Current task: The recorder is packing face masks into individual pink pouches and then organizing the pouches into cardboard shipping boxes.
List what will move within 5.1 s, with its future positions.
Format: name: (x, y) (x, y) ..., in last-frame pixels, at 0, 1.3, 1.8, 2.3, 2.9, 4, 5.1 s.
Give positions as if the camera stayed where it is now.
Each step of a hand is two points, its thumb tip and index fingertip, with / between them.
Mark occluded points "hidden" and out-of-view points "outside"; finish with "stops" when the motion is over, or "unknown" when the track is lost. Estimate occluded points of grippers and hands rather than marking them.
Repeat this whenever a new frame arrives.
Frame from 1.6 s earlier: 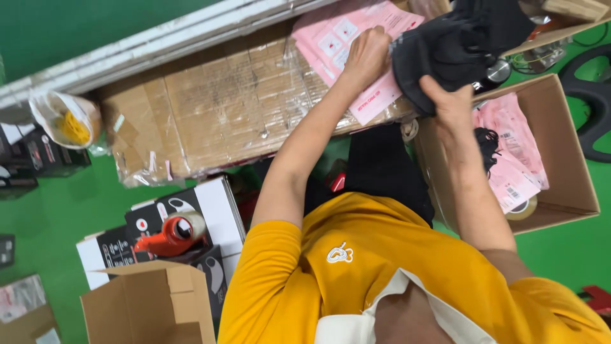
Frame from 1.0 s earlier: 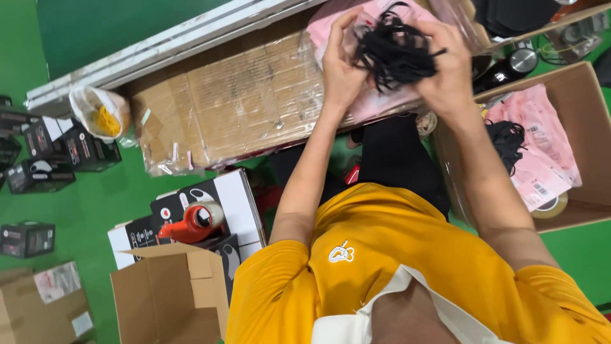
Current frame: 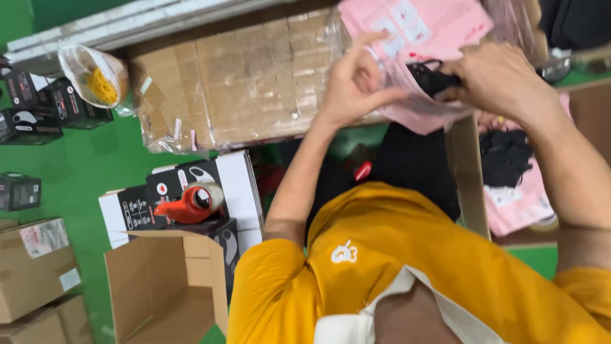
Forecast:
pink mask pouch: (420, 98) (345, 82) (209, 100) (188, 83) stops
stack of black face masks: hidden hidden hidden hidden (310, 62) (378, 61) (339, 84)
left hand: (403, 93)/(387, 35) (319, 49)/(327, 48) (141, 70)/(146, 76) (293, 67)/outside (314, 82)/(265, 35) (255, 92)/(271, 73) (329, 96)/(325, 90)
right hand: (447, 96)/(450, 78) (383, 68)/(406, 62) unknown

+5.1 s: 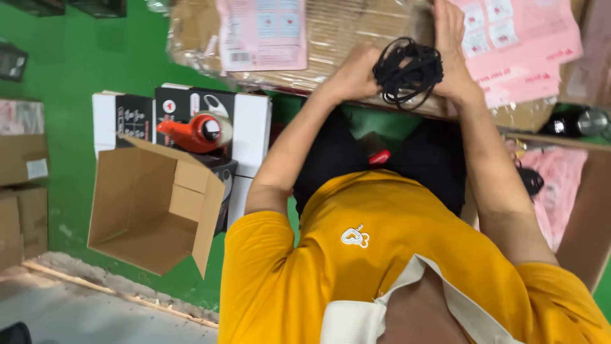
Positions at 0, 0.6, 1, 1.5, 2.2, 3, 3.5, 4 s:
stack of black face masks: (409, 72) outside (599, 51) (518, 87) hidden hidden hidden hidden
pink mask pouch: (520, 33) (489, 32) (510, 33) (500, 99) (472, 78) (389, 54) (274, 39) (283, 40)
left hand: (390, 81)/(389, 73) (517, 51)/(521, 48) (528, 23)/(539, 6) (518, 77)/outside (486, 70)/(490, 54) (366, 8)/(367, 22) outside (283, 58)/(271, 37)
right hand: (399, 70)/(433, 3) outside (565, 60)/(604, 43) (522, 106)/(533, 79) (513, 86)/(500, 72) (432, 46)/(449, 48) outside outside

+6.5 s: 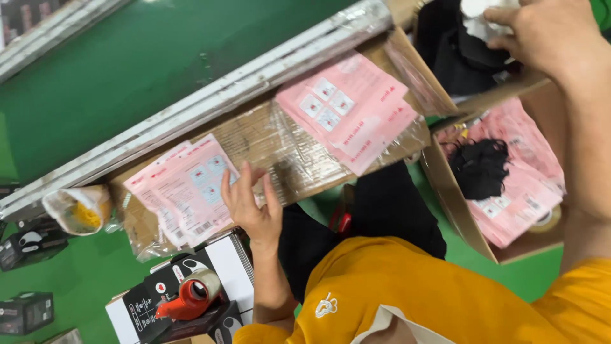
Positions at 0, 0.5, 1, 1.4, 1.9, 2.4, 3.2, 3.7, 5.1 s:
white cloth: (485, 17) (505, 5) stops
stack of black face masks: hidden outside (284, 163) (299, 175) (283, 162) (283, 152) (297, 166) (365, 117) (387, 129)
pink mask pouch: (342, 100) (342, 100) (342, 100) (342, 100) (342, 100) (342, 100) (342, 100) (342, 100) (354, 161)
left hand: (263, 177)/(243, 164) (255, 212)/(233, 204) (288, 181)/(238, 141) (309, 188)/(252, 166) (283, 179)/(242, 163) (228, 197)/(241, 157) (296, 185)/(273, 160) (330, 139)/(315, 124) (358, 159)/(331, 108)
right hand: (491, 46)/(496, 22) outside (296, 171)/(264, 141) (309, 176)/(299, 151) (300, 161)/(292, 144) (301, 141)/(291, 130) (296, 169)/(286, 142) (362, 134)/(365, 121) (396, 146)/(386, 125)

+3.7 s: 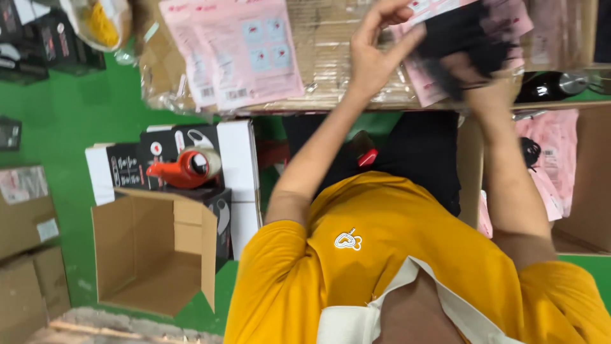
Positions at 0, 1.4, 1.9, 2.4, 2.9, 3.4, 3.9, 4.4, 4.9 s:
stack of black face masks: (463, 46) (496, 62) hidden hidden hidden hidden hidden hidden hidden
pink mask pouch: (449, 48) (464, 82) (434, 73) (399, 68) (364, 76) (343, 65) (282, 51) (254, 43) (251, 44)
left hand: (431, 45)/(426, 17) (482, 68)/outside (438, 54)/(439, 37) (429, 40)/(420, 26) (380, 46)/(373, 35) (348, 24)/(342, 18) outside (303, 59)/(284, 35) (373, 35)/outside
right hand: (449, 66)/(458, 52) (494, 86)/(495, 58) (467, 65)/(491, 9) (438, 36)/(463, 43) (390, 37)/(406, 39) (366, 19)/(394, 25) (300, 73)/(298, 52) unknown

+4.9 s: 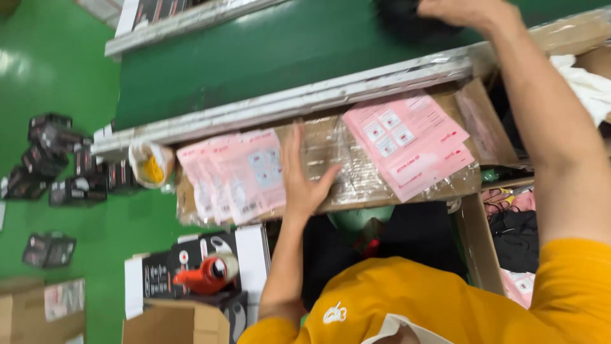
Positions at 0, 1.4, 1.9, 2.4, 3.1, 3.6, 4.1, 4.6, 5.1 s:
stack of black face masks: (420, 17) (401, 186) (363, 143) (331, 157) (373, 176) (536, 126) (471, 126) (466, 156) hidden
pink mask pouch: (406, 134) (406, 134) (406, 134) (406, 134) (406, 134) (417, 126) (416, 139) (427, 175) (406, 177)
left hand: (339, 165)/(292, 125) (311, 204)/(300, 163) (288, 172)/(305, 152) (337, 181)/(322, 152) (363, 188)/(369, 148) (442, 132)/(442, 128) (424, 126)/(423, 106) (427, 157)/(419, 123) (415, 162)/(414, 150)
right hand: (413, 31)/(411, 29) (386, 166)/(380, 147) (362, 140)/(358, 127) (341, 165)/(340, 127) (365, 181)/(362, 129) (511, 141)/(553, 114) (461, 138)/(481, 116) (462, 171)/(445, 151) (435, 162)/(427, 151)

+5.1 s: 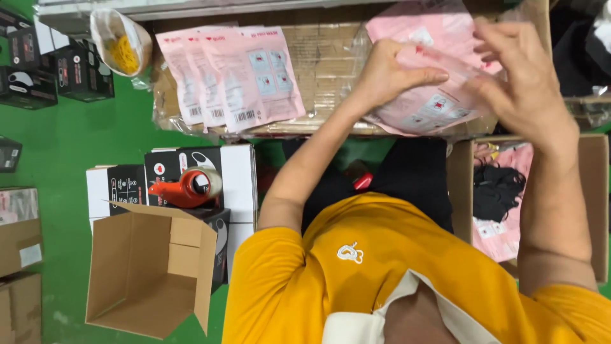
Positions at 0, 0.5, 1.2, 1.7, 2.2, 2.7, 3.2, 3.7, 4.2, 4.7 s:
pink mask pouch: (432, 94) (388, 91) (250, 63) (264, 64) stops
stack of black face masks: hidden hidden hidden hidden hidden hidden hidden hidden outside (365, 68)
left hand: (444, 77)/(444, 64) (396, 43)/(390, 59) (296, 57)/(288, 47) outside outside outside outside outside outside (363, 85)/(321, 30)
right hand: (468, 78)/(463, 62) (435, 86)/(460, 35) (310, 74)/(308, 41) (336, 83)/(336, 69) (344, 68)/(343, 56) (348, 62)/(348, 57) (370, 45)/(379, 36) unknown

